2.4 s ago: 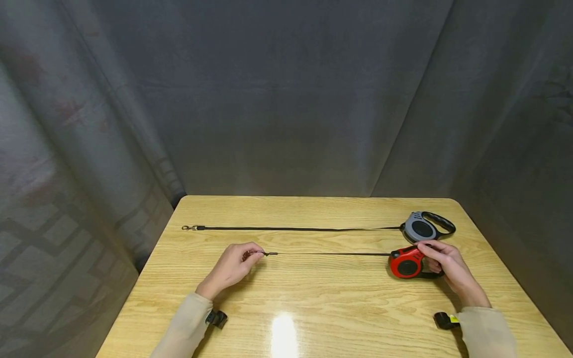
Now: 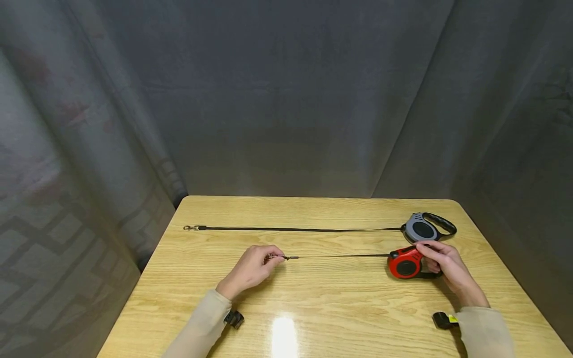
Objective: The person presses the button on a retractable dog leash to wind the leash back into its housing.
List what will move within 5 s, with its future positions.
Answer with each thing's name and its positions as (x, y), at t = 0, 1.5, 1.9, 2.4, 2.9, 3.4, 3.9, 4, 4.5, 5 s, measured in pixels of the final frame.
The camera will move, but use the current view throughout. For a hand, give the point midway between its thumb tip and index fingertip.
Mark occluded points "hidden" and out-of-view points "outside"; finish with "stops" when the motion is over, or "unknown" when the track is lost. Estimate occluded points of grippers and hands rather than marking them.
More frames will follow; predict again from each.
left hand: (287, 262) (299, 262) (300, 264) (304, 265) (305, 266) (306, 265) (309, 264) (310, 264) (313, 263) (316, 263)

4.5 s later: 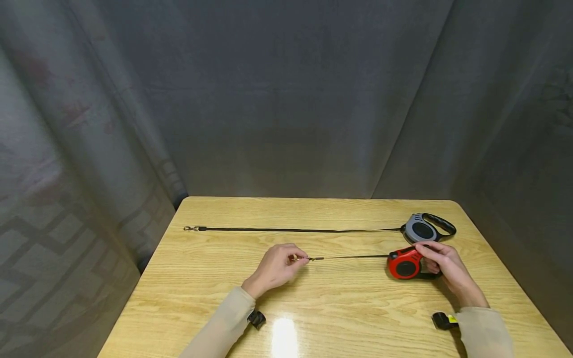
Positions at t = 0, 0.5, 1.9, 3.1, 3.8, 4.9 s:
left hand: (312, 263) (315, 263) (328, 264) (335, 265) (341, 266) (350, 266)

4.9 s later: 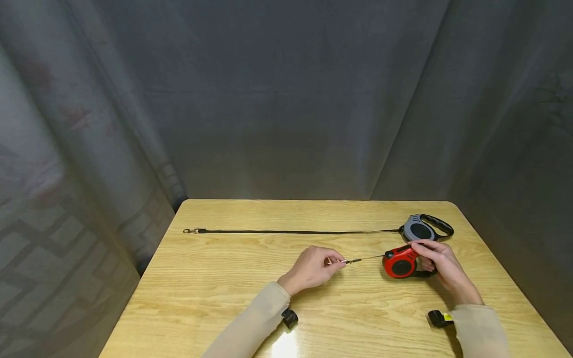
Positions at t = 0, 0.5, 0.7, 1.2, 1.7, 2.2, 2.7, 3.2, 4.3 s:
left hand: (350, 267) (354, 267) (355, 267) (357, 267) (360, 267) (361, 267) (363, 267) (366, 267) (371, 267)

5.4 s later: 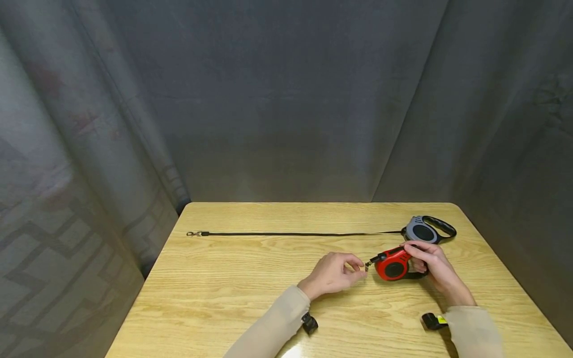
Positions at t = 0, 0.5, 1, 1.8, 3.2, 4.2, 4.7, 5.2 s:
red retractable dog leash: (395, 266) (380, 266) (369, 263) (343, 258) (319, 276) stops
left hand: (371, 274) (372, 266) (364, 265) (334, 252) (311, 270) (309, 271) (305, 270) (290, 264)
right hand: (410, 250) (396, 249) (384, 247) (367, 252) (339, 271) (338, 272) (344, 271) (370, 258)

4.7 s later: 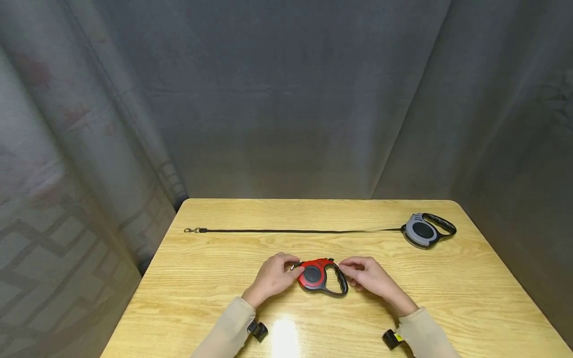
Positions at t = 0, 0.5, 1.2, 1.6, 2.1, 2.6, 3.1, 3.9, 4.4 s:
left hand: (304, 268) (289, 262) (273, 258) (268, 258) (251, 251) (230, 241) (207, 234) (197, 230) unknown
right hand: (343, 269) (370, 256) (401, 248) (409, 243) (428, 236) (444, 235) (446, 234) (456, 223) unknown

